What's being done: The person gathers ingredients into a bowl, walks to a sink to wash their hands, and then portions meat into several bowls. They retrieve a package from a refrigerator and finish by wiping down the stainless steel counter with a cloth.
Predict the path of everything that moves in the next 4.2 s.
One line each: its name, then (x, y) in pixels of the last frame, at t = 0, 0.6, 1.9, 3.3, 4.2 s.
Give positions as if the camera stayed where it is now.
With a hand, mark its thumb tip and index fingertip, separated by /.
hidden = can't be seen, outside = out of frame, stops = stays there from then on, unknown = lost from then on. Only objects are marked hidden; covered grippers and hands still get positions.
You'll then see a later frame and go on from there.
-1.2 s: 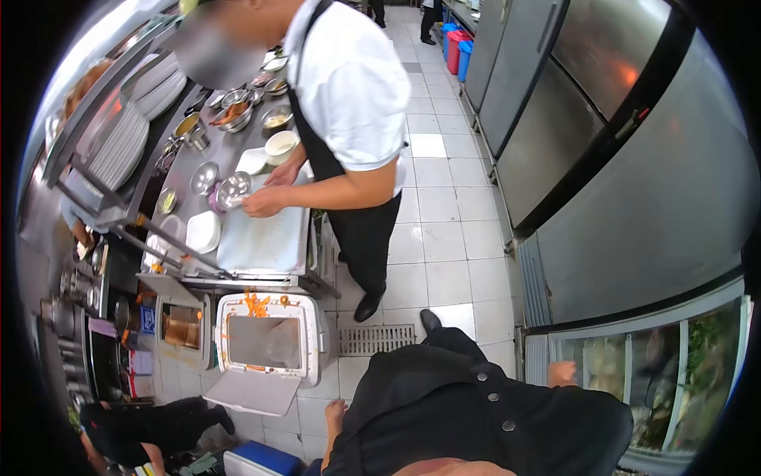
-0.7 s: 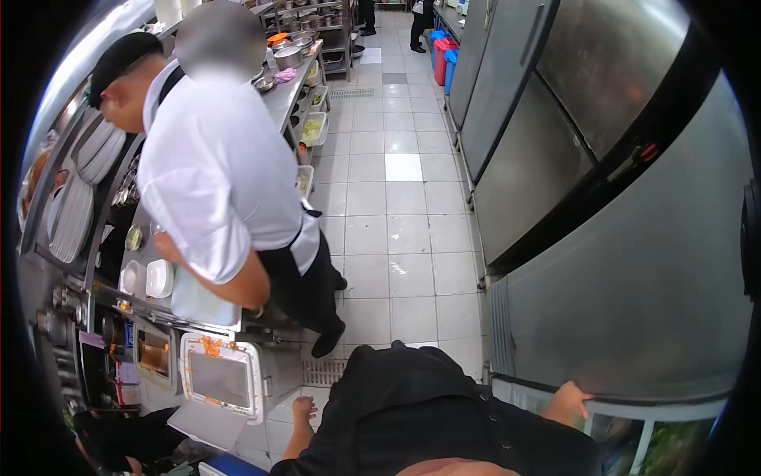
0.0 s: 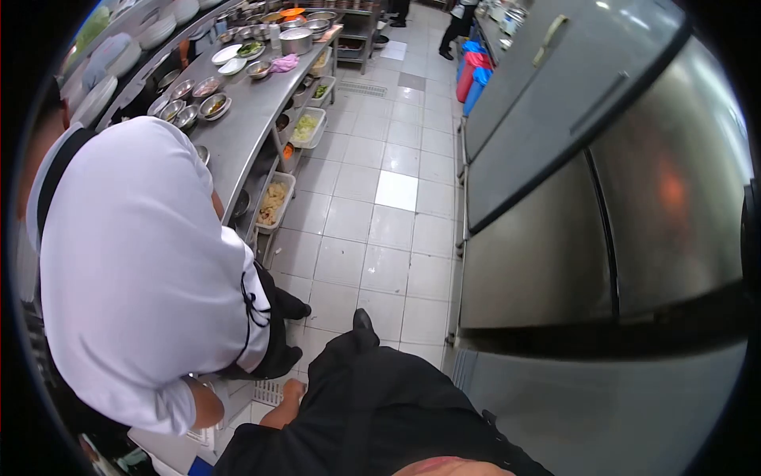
empty stainless steel bowl: hidden hidden (118, 220) outside (447, 17)
left hand: (305, 381)/(299, 381) (319, 320)/(318, 330) (131, 227)/(127, 238) (357, 35)/(357, 32) (433, 12)/(432, 12)
right hand: (515, 412)/(521, 419) (479, 251)/(482, 254) (352, 103)/(355, 107) (392, 26)/(389, 31) (455, 27)/(456, 28)

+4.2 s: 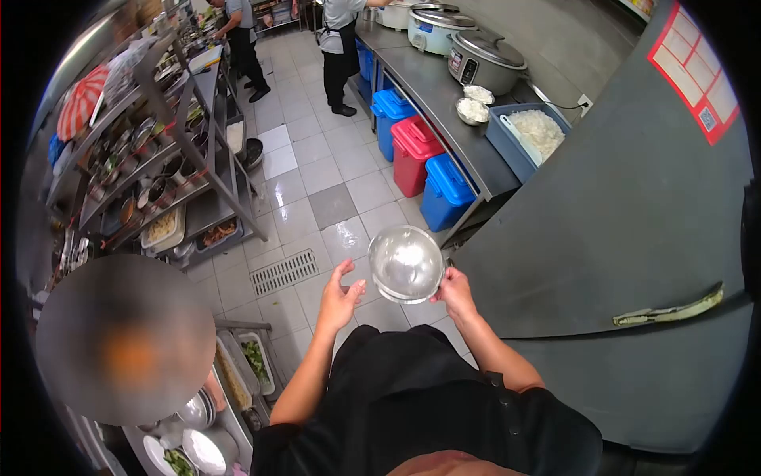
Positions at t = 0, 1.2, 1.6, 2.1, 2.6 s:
left hand: (361, 281)/(350, 261) (395, 350)/(398, 360) (409, 391)/(409, 394) (429, 414)/(427, 418) (418, 460)/(419, 458)
right hand: (433, 271)/(437, 275) (392, 126)/(395, 133) (315, 274)/(313, 271) (291, 400)/(286, 396) outside

